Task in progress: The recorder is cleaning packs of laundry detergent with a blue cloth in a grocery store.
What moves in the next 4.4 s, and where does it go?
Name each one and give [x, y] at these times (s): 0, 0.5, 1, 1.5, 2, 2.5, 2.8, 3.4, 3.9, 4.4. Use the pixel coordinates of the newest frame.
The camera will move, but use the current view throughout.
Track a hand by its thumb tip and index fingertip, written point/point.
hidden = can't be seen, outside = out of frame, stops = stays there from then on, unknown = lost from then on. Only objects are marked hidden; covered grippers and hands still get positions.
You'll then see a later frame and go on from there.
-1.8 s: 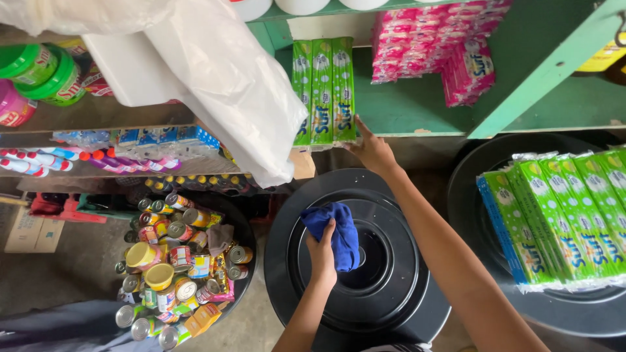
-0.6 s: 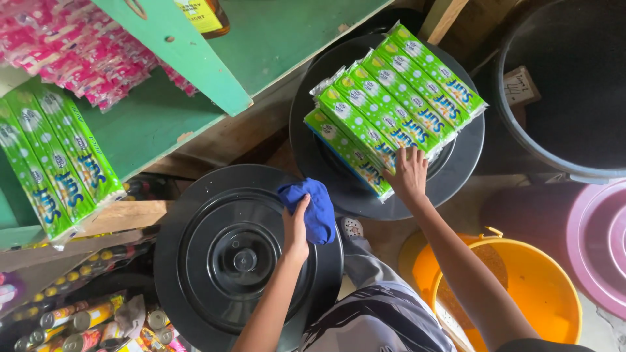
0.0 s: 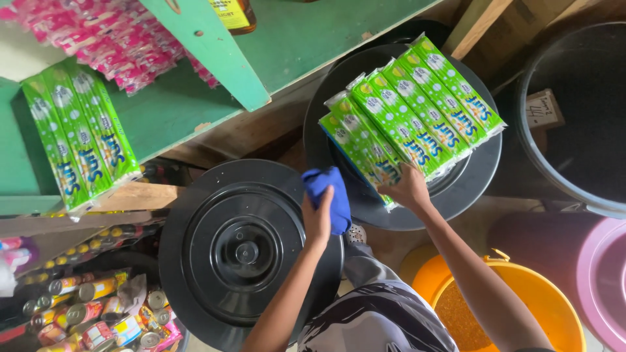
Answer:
blue cloth: [330, 198] [261, 138] [226, 164] [235, 190] [186, 200] [285, 265] [302, 275] [236, 218] [213, 224] [230, 190]
green Surf detergent pack: [365, 140] [322, 196] [293, 217] [277, 218] [247, 222] [246, 198] [256, 203] [246, 208] [216, 196] [226, 200]
left hand: [332, 190]/[324, 184] [286, 156]/[269, 149] [250, 182]/[231, 175] [256, 210]/[240, 201] [203, 189]/[191, 180] [304, 281]/[295, 263] [303, 291]/[298, 277] [236, 201]/[239, 190] [198, 204]/[186, 195] [246, 208]/[218, 195]
right hand: [380, 192]/[395, 176] [360, 241]/[370, 215] [341, 262]/[350, 236] [328, 269]/[333, 245] [296, 270]/[290, 225] [298, 233]/[284, 233] [285, 232]/[260, 230] [273, 244]/[280, 204] [299, 181]/[269, 181] [317, 172]/[282, 177]

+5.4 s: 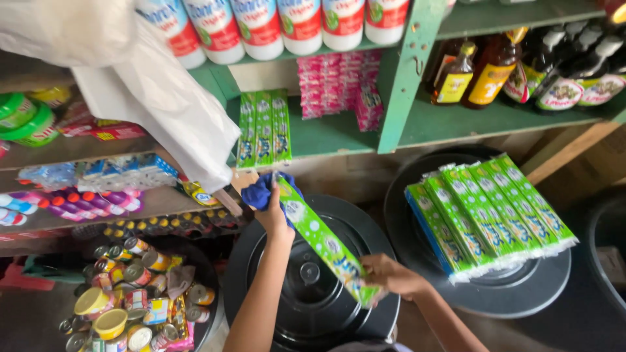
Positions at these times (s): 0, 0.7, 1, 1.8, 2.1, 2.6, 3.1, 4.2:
blue cloth: [264, 193] [251, 205] [258, 218] [271, 223] [270, 228] [282, 228] [325, 226] [365, 233]
green Surf detergent pack: [321, 240] [310, 169] [310, 153] [307, 123] [294, 118] stops
green Surf detergent pack: [473, 212] [473, 212] [473, 212] [473, 212] [473, 212] [473, 212] [473, 212] [450, 217]
left hand: [275, 184]/[270, 183] [243, 193]/[236, 192] [251, 205]/[249, 204] [263, 210]/[264, 214] [262, 215]/[263, 219] [274, 214]/[274, 216] [315, 209]/[322, 214] [361, 218]/[355, 225]
right hand: [363, 273]/[355, 263] [320, 201]/[314, 198] [312, 178]/[308, 179] [305, 165]/[311, 156] [310, 159]/[311, 143] [314, 164]/[313, 148] [433, 207]/[437, 203] [466, 262]/[477, 267]

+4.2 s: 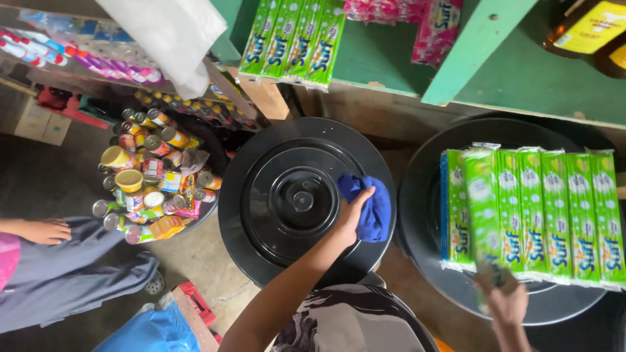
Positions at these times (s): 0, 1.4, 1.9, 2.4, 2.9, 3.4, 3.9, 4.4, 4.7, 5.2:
blue cloth: [370, 205] [291, 162] [331, 217] [320, 218] [304, 218] [318, 207] [259, 152] [253, 138] [245, 140] [249, 159]
green Surf detergent pack: [485, 217] [299, 209] [317, 158] [339, 166] [317, 156] [304, 160] [279, 200] [275, 219] [275, 190] [267, 96]
left hand: [370, 189]/[365, 191] [301, 190]/[291, 169] [340, 245]/[337, 224] [330, 235]/[320, 216] [312, 226]/[311, 218] [319, 231]/[318, 214] [272, 164]/[257, 155] [261, 138]/[262, 135] [259, 131]/[262, 130] [257, 143]/[262, 143]
right hand: [478, 271]/[488, 280] [345, 221]/[320, 226] [344, 210]/[344, 187] [345, 180]/[346, 165] [309, 201]/[318, 172] [335, 182]/[308, 177] [292, 265]/[301, 204] [295, 281]/[309, 255] [294, 248]/[303, 228] [266, 154]/[272, 138]

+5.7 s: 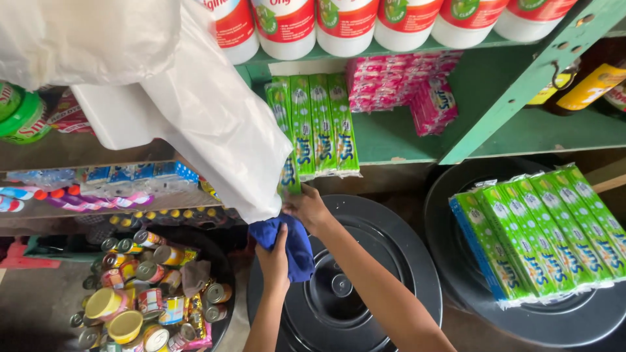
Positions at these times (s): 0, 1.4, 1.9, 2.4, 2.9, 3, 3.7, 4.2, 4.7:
blue cloth: [289, 244] [297, 230] [306, 232] [413, 215] [473, 249] [480, 252] [499, 273] [450, 267] [415, 321]
green Surf detergent pack: [284, 139] [284, 114] stops
green Surf detergent pack: [516, 241] [516, 241] [516, 241] [516, 241] [516, 241] [516, 241] [508, 258] [425, 286] [388, 286]
left hand: [282, 228]/[281, 223] [291, 210]/[282, 205] [305, 212]/[301, 211] [413, 202]/[395, 197] [483, 240]/[468, 234] [492, 243]/[476, 238] [510, 269]/[502, 253] [440, 284]/[440, 258] [412, 334]/[415, 306]
right hand: [285, 196]/[282, 193] [292, 176]/[302, 159] [368, 197]/[372, 180] [510, 247]/[511, 242] [515, 290]/[511, 291] [512, 289]/[509, 292] [514, 296]/[505, 275] [480, 329]/[440, 311] [459, 324]/[407, 322]

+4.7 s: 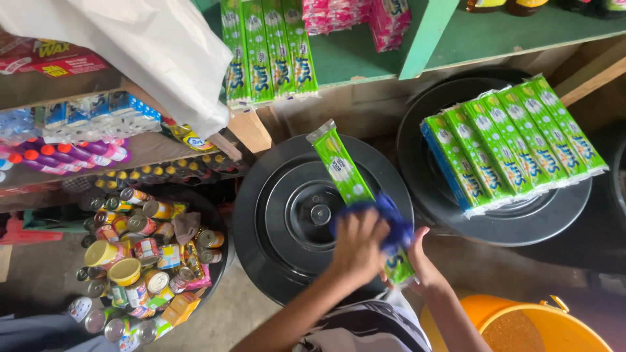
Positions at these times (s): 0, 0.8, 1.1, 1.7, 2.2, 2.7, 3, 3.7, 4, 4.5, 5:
blue cloth: [379, 223] [323, 168] [349, 140] [364, 239] [334, 240] [305, 233] [293, 220] [310, 222] [298, 212] [280, 148] [423, 120]
green Surf detergent pack: [360, 203] [333, 180] [356, 187] [364, 158] [337, 153] [277, 105] [268, 95] [265, 49] [260, 43] stops
left hand: [378, 236]/[378, 209] [342, 175]/[315, 158] [373, 163]/[357, 138] [390, 257]/[369, 233] [333, 223]/[331, 221] [300, 221]/[297, 213] [286, 211]/[280, 205] [302, 211]/[292, 208] [290, 199]/[282, 197] [271, 136]/[248, 128] [403, 108]/[374, 95]
right hand: [423, 224]/[379, 232] [360, 207]/[350, 198] [394, 202]/[350, 222] [380, 182]/[345, 187] [333, 167]/[336, 160] [278, 118]/[281, 105] [283, 146]/[283, 130] [277, 104]/[283, 87] [268, 95]/[276, 78] [296, 102]/[289, 114] [437, 114]/[436, 107]

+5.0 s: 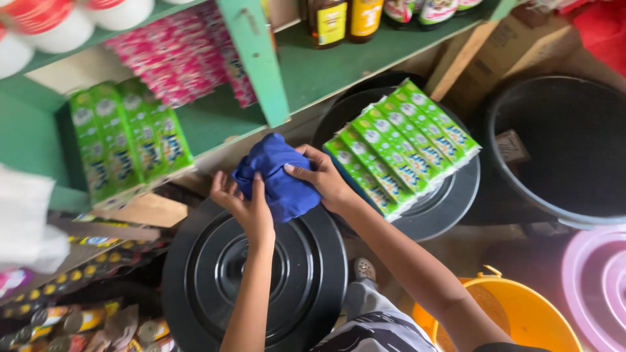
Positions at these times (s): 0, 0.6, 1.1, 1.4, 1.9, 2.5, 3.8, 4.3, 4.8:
blue cloth: [278, 178] [353, 177] [329, 211] [347, 211] [353, 210] [424, 193] [237, 232] [167, 273] [147, 281]
green Surf detergent pack: [387, 158] [387, 158] [387, 158] [387, 158] [384, 153] [392, 151] [256, 253] [228, 286] [208, 305]
left hand: [250, 177]/[226, 169] [348, 182]/[346, 175] [328, 211]/[323, 207] [346, 213]/[339, 210] [352, 212]/[344, 206] [419, 215]/[425, 188] [257, 244]/[243, 232] [184, 261]/[152, 258] [160, 288]/[152, 275]
right hand: [287, 170]/[287, 161] [386, 172]/[386, 164] [401, 189]/[417, 174] [402, 190]/[416, 174] [396, 197]/[412, 178] [410, 186]/[397, 194] [313, 257]/[301, 272] [271, 310]/[270, 295] [258, 314]/[242, 323]

